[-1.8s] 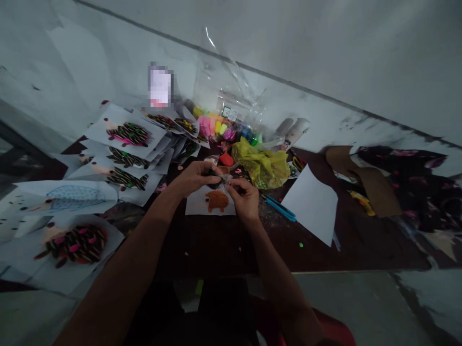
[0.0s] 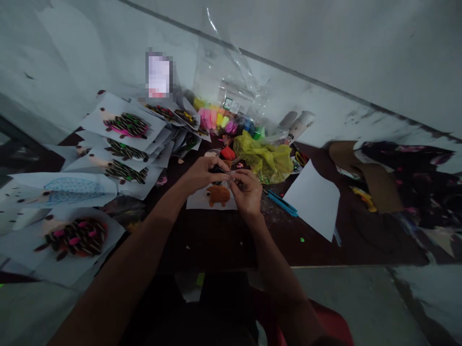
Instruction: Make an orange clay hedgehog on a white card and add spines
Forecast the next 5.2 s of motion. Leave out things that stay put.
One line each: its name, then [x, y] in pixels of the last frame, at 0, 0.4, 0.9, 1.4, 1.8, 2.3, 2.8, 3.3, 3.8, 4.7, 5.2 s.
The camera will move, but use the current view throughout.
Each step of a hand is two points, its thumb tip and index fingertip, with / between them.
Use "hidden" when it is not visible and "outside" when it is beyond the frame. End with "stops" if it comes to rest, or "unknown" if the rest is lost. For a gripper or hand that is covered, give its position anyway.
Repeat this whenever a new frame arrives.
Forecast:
small clear bag of dark clay: [220, 173] [219, 173] [215, 163] [204, 164] hidden hidden hidden hidden hidden hidden hidden
left hand: [231, 176]/[228, 172] [229, 177]/[227, 173] [224, 167]/[221, 167] [211, 162]/[207, 170] [205, 169]/[203, 172] [203, 170]/[202, 174] [204, 170]/[202, 175] [204, 171]/[203, 174] [202, 178]/[203, 180] [197, 182]/[199, 183] [198, 182]/[199, 183]
right hand: [229, 178]/[227, 178] [230, 179]/[226, 181] [240, 177]/[236, 176] [238, 186]/[238, 191] [238, 192]/[232, 190] [236, 191]/[232, 193] [237, 192]/[232, 190] [237, 191]/[233, 190] [235, 196]/[230, 195] [236, 202]/[227, 196] [239, 204]/[229, 195]

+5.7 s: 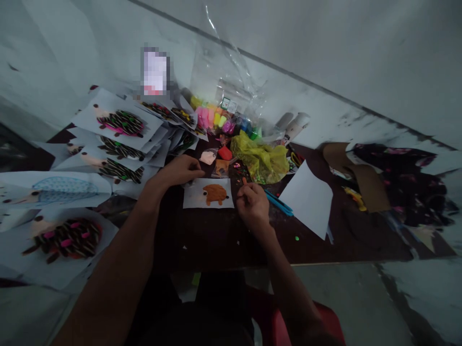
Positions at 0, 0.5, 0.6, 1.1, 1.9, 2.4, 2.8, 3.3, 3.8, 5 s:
small clear bag of orange clay: [221, 167] [221, 167] [221, 167] [223, 167] [208, 157] [210, 161] [210, 161] [209, 160] [209, 160] [205, 156]
left hand: [204, 172]/[199, 177] [195, 155]/[199, 154] [195, 156]/[199, 153] [193, 157]/[201, 156] [209, 151]/[204, 148] [213, 158]/[208, 156] [213, 159]/[209, 155] [217, 165]/[211, 155] [215, 167]/[211, 154] [212, 162]/[210, 153]
right hand: [243, 197]/[235, 196] [235, 162]/[233, 161] [231, 158]/[229, 156] [227, 164]/[229, 168] [223, 161]/[223, 167] [220, 164]/[223, 163] [222, 165]/[226, 165] [220, 168]/[216, 163] [215, 169]/[213, 166] [229, 164]/[225, 165]

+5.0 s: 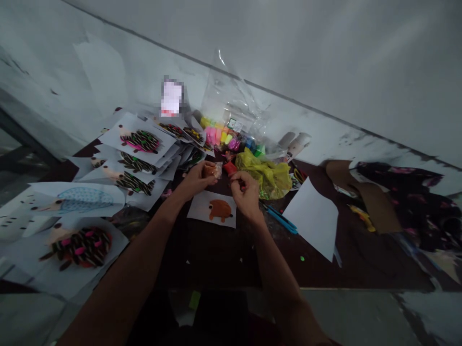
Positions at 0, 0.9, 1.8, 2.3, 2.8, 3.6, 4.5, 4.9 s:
small bit of orange clay: [234, 181] [214, 185] hidden hidden hidden hidden [197, 209] [197, 209]
left hand: [217, 177]/[216, 169] [204, 182]/[206, 184] [198, 190]/[205, 188] [199, 189]/[206, 187] [199, 190]/[206, 187] [198, 190]/[205, 186] [198, 190]/[204, 191] [200, 189]/[202, 192]
right hand: [234, 180]/[230, 181] [217, 187]/[213, 187] [200, 204]/[195, 205] [199, 205]/[195, 207] [207, 208]/[194, 206] [207, 210]/[193, 207] [243, 192]/[239, 190] [245, 190]/[243, 192]

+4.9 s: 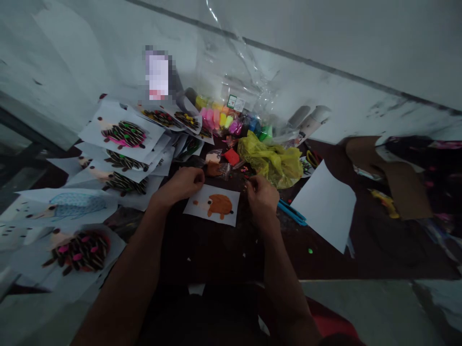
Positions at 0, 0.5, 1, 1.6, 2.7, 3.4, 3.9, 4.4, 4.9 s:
left hand: [198, 183]/[203, 186] [198, 184]/[201, 188] [202, 170]/[209, 171] [214, 186]/[220, 187] [213, 187]/[214, 192] [228, 179]/[230, 178] [229, 178]/[226, 184] [229, 176]/[224, 184] [227, 180]/[227, 186]
right hand: [248, 182]/[246, 184] [245, 185]/[240, 185] [255, 178]/[252, 179] [256, 192]/[257, 197] [250, 184]/[249, 184] [247, 181]/[243, 180] [260, 177]/[257, 177] [265, 180]/[261, 186] [230, 182]/[225, 181]

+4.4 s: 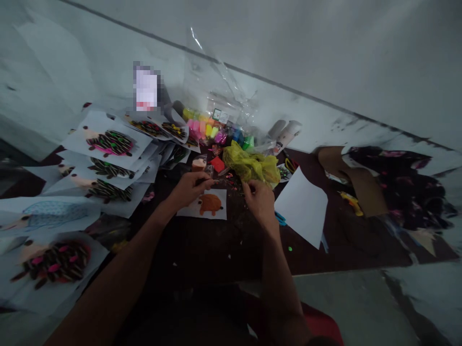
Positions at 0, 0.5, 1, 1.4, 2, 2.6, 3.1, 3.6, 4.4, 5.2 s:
left hand: [214, 181]/[210, 188] [212, 185]/[212, 190] [198, 187]/[202, 189] stops
right hand: [246, 183]/[243, 190] [215, 186]/[211, 185] [215, 192]/[206, 194] [205, 193]/[200, 195] [203, 194]/[200, 195] [202, 195]/[200, 195] [212, 189]/[207, 188] [233, 179]/[230, 180] [214, 190]/[207, 191] [207, 195]/[202, 196]

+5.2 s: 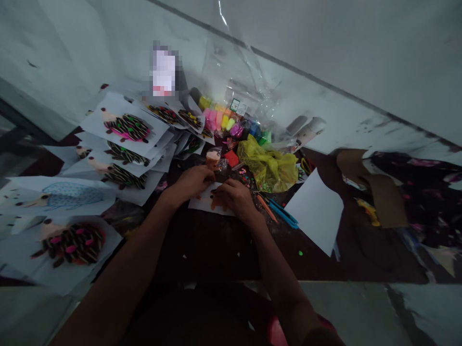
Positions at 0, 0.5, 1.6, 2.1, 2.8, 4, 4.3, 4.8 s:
right hand: [220, 190]/[214, 191] [219, 191]/[214, 191] [218, 192]/[213, 192] [256, 180]/[251, 178] [241, 180]/[237, 180] [227, 190]/[219, 188] [224, 194]/[217, 194] [219, 195]/[215, 194]

